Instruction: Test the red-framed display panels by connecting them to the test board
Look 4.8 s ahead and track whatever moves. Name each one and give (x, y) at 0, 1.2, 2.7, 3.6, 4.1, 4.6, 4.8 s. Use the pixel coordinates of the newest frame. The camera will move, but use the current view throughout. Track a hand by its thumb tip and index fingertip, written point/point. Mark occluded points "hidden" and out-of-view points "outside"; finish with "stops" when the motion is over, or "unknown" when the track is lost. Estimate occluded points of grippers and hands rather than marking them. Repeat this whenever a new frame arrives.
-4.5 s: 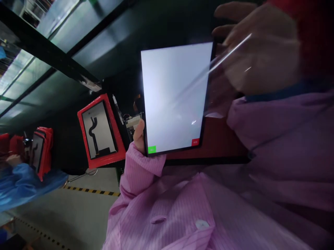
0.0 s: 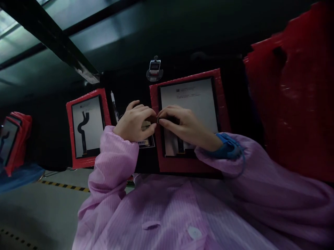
display panel with black flex cable: (189, 115) (189, 115) (83, 129) (85, 127) stops
red bubble-wrap sleeve: (189, 122) (189, 124) (86, 133) stops
display panel with black flex cable: hidden hidden hidden hidden hidden (246, 131) (189, 124)
red bubble-wrap sleeve: hidden hidden hidden hidden (312, 147) (244, 145) (188, 135)
orange test-board ribbon cable: (154, 119) (130, 95) stops
left hand: (154, 123)/(155, 121) (192, 157)/(184, 129) (72, 141)/(70, 146) (216, 176)/(219, 172) outside/(333, 144) (241, 169)/(222, 140) (195, 157)/(182, 136)
right hand: (159, 120)/(158, 124) (207, 70)/(206, 70) (174, 100)/(176, 87) unknown

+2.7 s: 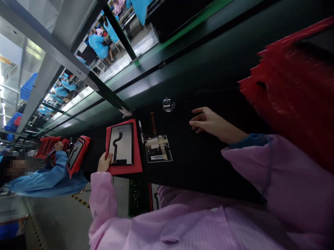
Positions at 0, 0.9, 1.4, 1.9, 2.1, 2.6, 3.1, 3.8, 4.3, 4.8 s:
display panel with black flex cable: hidden hidden hidden (244, 142) (204, 141) (206, 134) stops
red bubble-wrap sleeve: hidden hidden (333, 159) (248, 154) (205, 151) (207, 140) stops
blue pen: hidden hidden hidden hidden hidden hidden hidden hidden (235, 161) (313, 172)
blue pen cap: hidden hidden hidden hidden hidden hidden hidden hidden (213, 174) (187, 168)
left hand: (114, 151)/(112, 155) (251, 202)/(259, 199) outside (232, 167)/(226, 150) (205, 165)/(198, 150) (193, 174)/(196, 159) (200, 180)/(196, 162) (193, 164)/(190, 149) (220, 179)/(219, 176) (190, 169)/(192, 179)

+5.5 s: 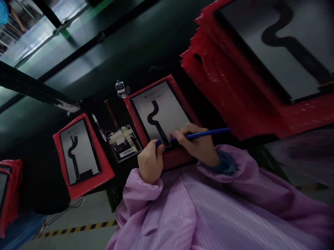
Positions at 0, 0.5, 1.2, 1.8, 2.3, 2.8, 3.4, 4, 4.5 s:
blue pen: (201, 135) hidden hidden (226, 143) (201, 150) (180, 81) (182, 85) (185, 90) (185, 90)
blue pen cap: (158, 144) (155, 141) (164, 152) (181, 163) (175, 164) hidden hidden hidden hidden
left hand: (161, 144)/(161, 145) (157, 141)/(157, 138) (169, 152)/(169, 143) (194, 168)/(189, 156) (182, 167)/(171, 140) (180, 165)/(168, 147) (162, 160)/(166, 146) (122, 118)/(116, 108) (105, 110)/(97, 105)
right hand: (175, 130)/(184, 140) outside unknown

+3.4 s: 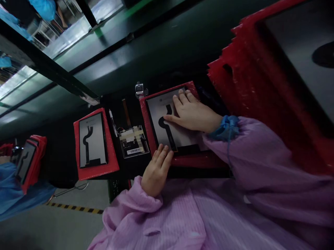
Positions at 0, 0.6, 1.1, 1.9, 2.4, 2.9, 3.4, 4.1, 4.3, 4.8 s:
orange test-board ribbon cable: (126, 112) (127, 104) (122, 112) (149, 121) (150, 124) (151, 123) (151, 124) (152, 125) (152, 125) (134, 120)
left hand: (167, 164)/(174, 151) (136, 116)/(132, 105) (122, 107)/(116, 101) (150, 119)/(152, 123) (154, 124)/(154, 130) (155, 123)/(154, 130) (155, 123)/(154, 131) (156, 124)/(155, 128) (158, 124)/(155, 129) (148, 150)/(142, 141)
right hand: (164, 116)/(170, 96) (159, 128)/(159, 107) (160, 123)/(172, 88) (158, 124)/(161, 128) (158, 126)/(161, 130) (158, 126)/(161, 130) (158, 126)/(161, 130) (156, 127)/(160, 131) (155, 128)/(159, 132) (178, 119)/(175, 107)

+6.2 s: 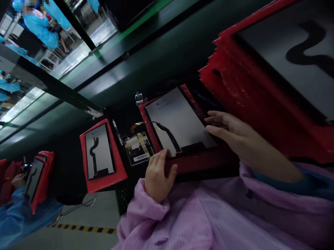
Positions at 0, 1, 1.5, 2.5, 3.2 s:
display panel with black flex cable: (177, 124) (141, 135) (148, 121) (164, 125) (167, 126)
clear protective film: hidden (141, 135) (148, 121) (164, 124) (167, 125)
left hand: (173, 163)/(168, 151) (122, 135)/(129, 136) (123, 133)/(136, 131) (139, 138)/(151, 133) (137, 143)/(144, 138)
right hand: (202, 127)/(202, 114) (197, 212)/(205, 194) unknown

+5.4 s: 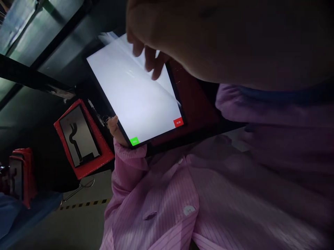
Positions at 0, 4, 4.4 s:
display panel with black flex cable: (138, 94) (138, 96) (144, 99)
clear protective film: (144, 73) (182, 81) (142, 95)
left hand: (114, 115)/(126, 101) (114, 109)/(129, 99) (116, 97)/(135, 88)
right hand: (139, 1)/(122, 35) (182, 23)/(166, 55) (156, 38)/(159, 38)

